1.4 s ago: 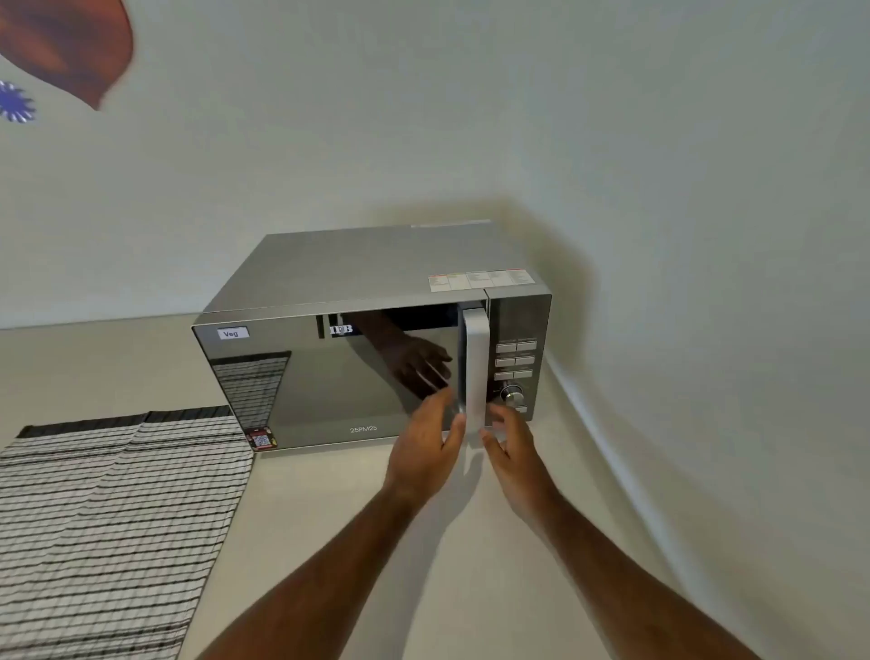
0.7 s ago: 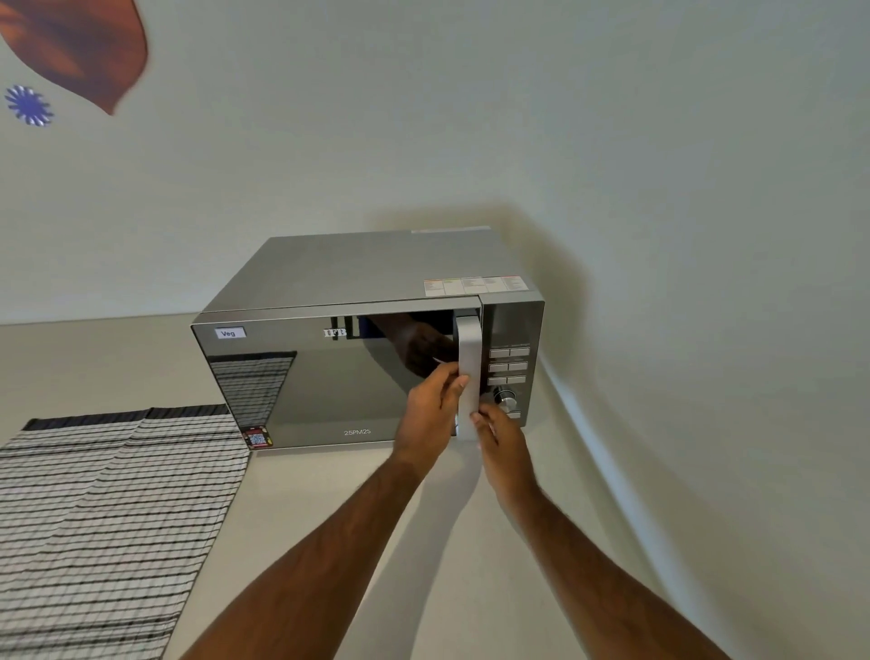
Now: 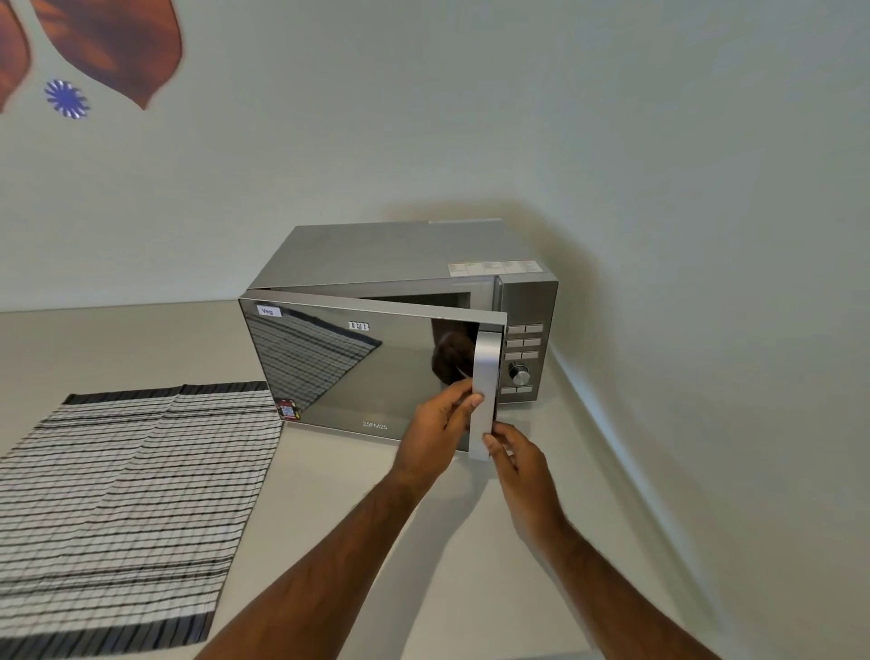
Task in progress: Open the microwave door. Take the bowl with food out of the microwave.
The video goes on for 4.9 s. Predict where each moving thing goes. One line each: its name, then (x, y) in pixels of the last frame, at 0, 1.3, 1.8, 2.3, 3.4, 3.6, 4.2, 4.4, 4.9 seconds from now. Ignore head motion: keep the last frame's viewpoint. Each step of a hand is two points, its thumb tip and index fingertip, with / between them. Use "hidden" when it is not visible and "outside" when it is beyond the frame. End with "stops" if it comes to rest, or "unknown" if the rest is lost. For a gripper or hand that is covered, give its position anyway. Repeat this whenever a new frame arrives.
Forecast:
mirrored microwave door with silver handle: (370, 373) (280, 445) (211, 458) (208, 443) stops
glass bowl of orange food: hidden (385, 331) (385, 331) (385, 331) (385, 331) (385, 331) (387, 333) (389, 338) (396, 354)
left hand: (477, 398)/(481, 381) (187, 617)/(208, 578) outside/(74, 568) (209, 415)/(202, 378) (362, 319)/(362, 327) (363, 316)/(356, 329) (365, 319)/(362, 326) (364, 328)/(365, 342) (370, 348)/(375, 368)
right hand: (486, 436)/(480, 426) outside (395, 524)/(381, 558) (454, 442)/(452, 466) (414, 344)/(406, 340) (411, 321)/(406, 329) (407, 320)/(405, 333) (411, 329)/(406, 336) (421, 349)/(420, 353)

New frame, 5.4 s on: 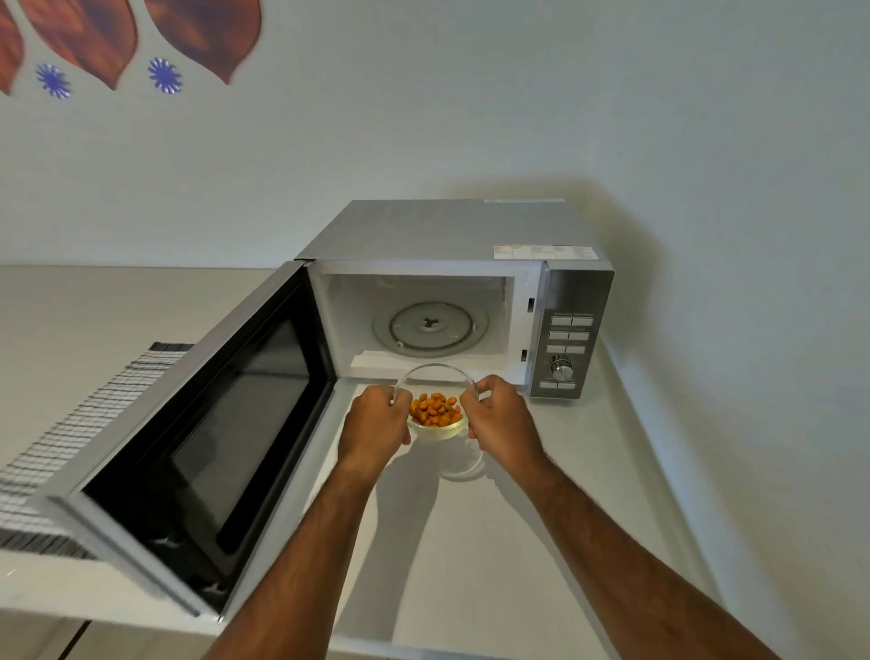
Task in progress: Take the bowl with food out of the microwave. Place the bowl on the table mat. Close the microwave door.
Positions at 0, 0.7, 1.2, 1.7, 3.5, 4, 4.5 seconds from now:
mirrored microwave door with silver handle: (224, 429) (224, 429) (224, 429) (224, 429) (224, 429) (278, 424) (353, 397)
glass bowl of orange food: (436, 404) (381, 509) (267, 626) outside (107, 504) stops
left hand: (401, 393)/(408, 421) (331, 498)/(345, 533) (201, 603)/outside outside (36, 493)/(44, 495) (137, 507)/(183, 501) (345, 482)/(355, 471)
right hand: (465, 391)/(470, 395) (411, 495)/(417, 486) (308, 602)/(318, 596) outside (107, 509)/(152, 478) unknown

